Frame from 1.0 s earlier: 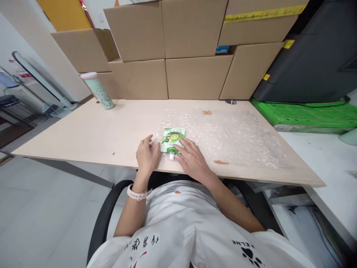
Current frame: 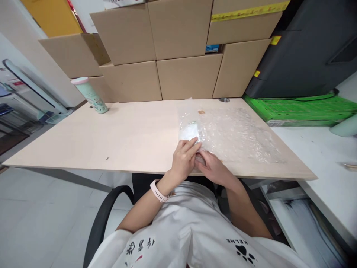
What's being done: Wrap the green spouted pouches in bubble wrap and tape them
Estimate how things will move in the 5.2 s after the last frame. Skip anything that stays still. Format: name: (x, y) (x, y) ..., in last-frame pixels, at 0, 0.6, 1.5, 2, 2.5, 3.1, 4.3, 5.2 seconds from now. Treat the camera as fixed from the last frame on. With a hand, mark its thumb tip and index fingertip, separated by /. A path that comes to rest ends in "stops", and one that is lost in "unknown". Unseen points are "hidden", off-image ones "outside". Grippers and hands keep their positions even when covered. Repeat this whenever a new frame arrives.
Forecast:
green spouted pouch: (190, 136) (193, 139) (195, 141) (197, 139) (193, 139) (194, 140) (200, 136) (201, 138)
clear bubble wrap sheet: (226, 136) (230, 133) (213, 135) (209, 132) (209, 132) (209, 132) (200, 131) (199, 129)
left hand: (195, 149)/(202, 145) (200, 157)/(211, 161) (200, 164)/(206, 150) (207, 159)/(210, 150) (204, 158)/(204, 149) (188, 148)/(179, 138) (207, 151)/(207, 140) (208, 160)/(216, 150)
right hand: (194, 160)/(190, 159) (208, 150)/(198, 147) (199, 161)/(190, 158) (218, 159)/(216, 165) (209, 150)/(205, 141) (204, 154)/(197, 148) (201, 171)/(198, 176) (221, 145)/(215, 139)

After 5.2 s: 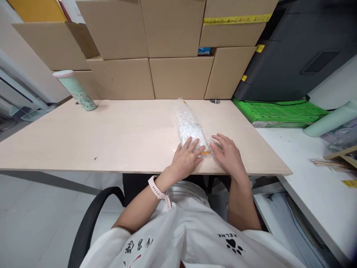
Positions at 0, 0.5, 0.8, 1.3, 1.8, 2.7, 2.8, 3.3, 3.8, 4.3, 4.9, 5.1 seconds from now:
green spouted pouch: (193, 137) (186, 153) (186, 152) (185, 151) (183, 150) (177, 165) (178, 165) (186, 149) (179, 151) (174, 143) (172, 144) (174, 146)
clear bubble wrap sheet: (191, 129) (186, 144) (186, 143) (184, 143) (183, 142) (163, 145) (167, 151) (185, 152) (179, 154) (174, 145) (173, 146) (175, 148)
left hand: (200, 158)/(207, 149) (184, 179)/(195, 170) (186, 179)/(195, 169) (186, 179)/(197, 168) (184, 177)/(193, 169) (155, 144)/(169, 133) (162, 152)/(173, 134) (177, 173)/(176, 136) (172, 159)/(175, 148) (181, 160)/(178, 141) (182, 158)/(179, 140) (180, 163)/(175, 145)
right hand: (211, 144)/(206, 138) (201, 169)/(195, 173) (196, 170)/(193, 172) (194, 164)/(190, 151) (195, 158)/(192, 156) (186, 168)/(179, 148) (187, 171)/(179, 153) (193, 156)/(192, 137) (184, 162)/(195, 132) (181, 150)/(183, 132) (181, 152)/(177, 136) (184, 151)/(187, 135)

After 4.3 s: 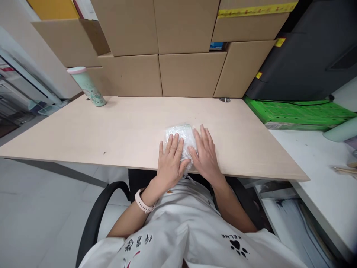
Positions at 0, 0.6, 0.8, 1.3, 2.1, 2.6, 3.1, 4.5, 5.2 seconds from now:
green spouted pouch: (182, 141) (180, 142) (181, 144) (179, 144) (176, 145) (154, 139) (161, 143) (170, 145) (168, 146)
clear bubble wrap sheet: (182, 143) (180, 143) (183, 145) (179, 117) (199, 136) (189, 137) (204, 138) (219, 143) (223, 145)
left hand: (188, 158)/(186, 139) (188, 157)/(187, 138) (186, 161)/(183, 143) (195, 168)/(185, 142) (192, 172)/(193, 161) (141, 159)/(136, 153) (165, 157)/(163, 148) (164, 163)/(162, 155) (165, 171)/(155, 152)
right hand: (188, 148)/(191, 131) (189, 150)/(185, 134) (192, 150)/(196, 133) (187, 137)/(182, 124) (229, 136)/(227, 130) (226, 140)/(223, 134) (249, 140)/(252, 128) (209, 150)/(203, 153) (166, 173)/(164, 163)

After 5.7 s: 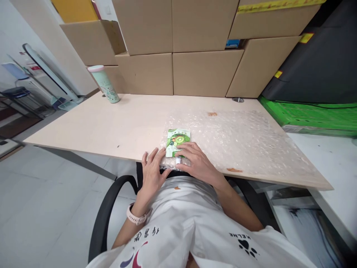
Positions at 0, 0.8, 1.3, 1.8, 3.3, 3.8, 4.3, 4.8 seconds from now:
green spouted pouch: (178, 143) (178, 144) (178, 147) (178, 147) (207, 144) (206, 143) (192, 136) (206, 138)
clear bubble wrap sheet: (234, 144) (234, 144) (234, 144) (230, 144) (236, 137) (235, 135) (222, 133) (221, 129)
left hand: (172, 166)/(167, 151) (172, 167)/(168, 151) (169, 168)/(166, 152) (154, 162)/(152, 153) (224, 166)/(238, 161) (220, 166)/(231, 168) (193, 155)/(185, 137) (212, 157)/(214, 149)
right hand: (176, 163)/(175, 157) (176, 163)/(172, 158) (172, 170)/(174, 161) (174, 171)/(174, 160) (223, 168)/(219, 159) (223, 155)/(213, 154) (201, 161)/(192, 152) (217, 163)/(212, 162)

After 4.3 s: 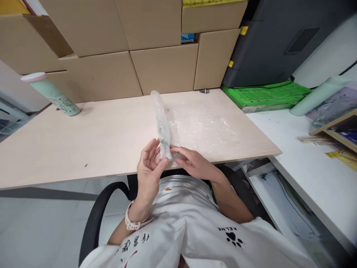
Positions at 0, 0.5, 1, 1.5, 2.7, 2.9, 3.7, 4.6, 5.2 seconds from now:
green spouted pouch: (163, 138) (179, 136) (182, 133) (178, 129) (182, 132) (182, 140) (176, 151) (176, 148) (180, 153)
clear bubble wrap sheet: (192, 128) (193, 124) (194, 125) (187, 125) (181, 125) (183, 131) (176, 141) (179, 143) (181, 144)
left hand: (168, 157)/(156, 141) (188, 153)/(188, 145) (191, 148)/(189, 140) (179, 148)/(174, 135) (190, 152)/(187, 137) (183, 160)/(181, 143) (172, 169)/(177, 160) (168, 171)/(170, 160) (178, 177)/(184, 168)
right hand: (178, 160)/(168, 154) (193, 157)/(189, 157) (197, 150)/(192, 144) (181, 160)/(182, 141) (195, 150)/(192, 149) (193, 155)/(188, 153) (193, 156)/(191, 160) (206, 133)/(196, 135) (190, 140)/(189, 139)

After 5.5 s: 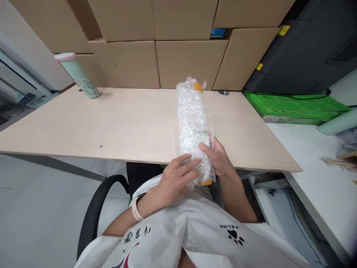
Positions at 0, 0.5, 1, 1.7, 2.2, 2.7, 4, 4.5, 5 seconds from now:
green spouted pouch: (195, 150) (189, 161) (196, 161) (183, 135) (181, 137) (181, 135) (189, 129) (171, 133) (179, 136)
clear bubble wrap sheet: (194, 134) (180, 139) (196, 162) (184, 138) (181, 139) (181, 137) (215, 107) (211, 127) (210, 132)
left hand: (196, 185)/(204, 178) (176, 139)/(192, 125) (187, 178)/(191, 148) (181, 136)/(172, 116) (190, 144)/(188, 124) (192, 154)/(177, 127) (190, 143)/(188, 142) (147, 145)/(139, 133) (144, 139)/(135, 126)
right hand: (200, 142)/(198, 132) (197, 159)/(192, 148) (206, 153)/(205, 143) (187, 133)/(197, 111) (188, 137)/(183, 123) (194, 131)/(192, 127) (262, 113)/(254, 108) (275, 119)/(267, 116) unknown

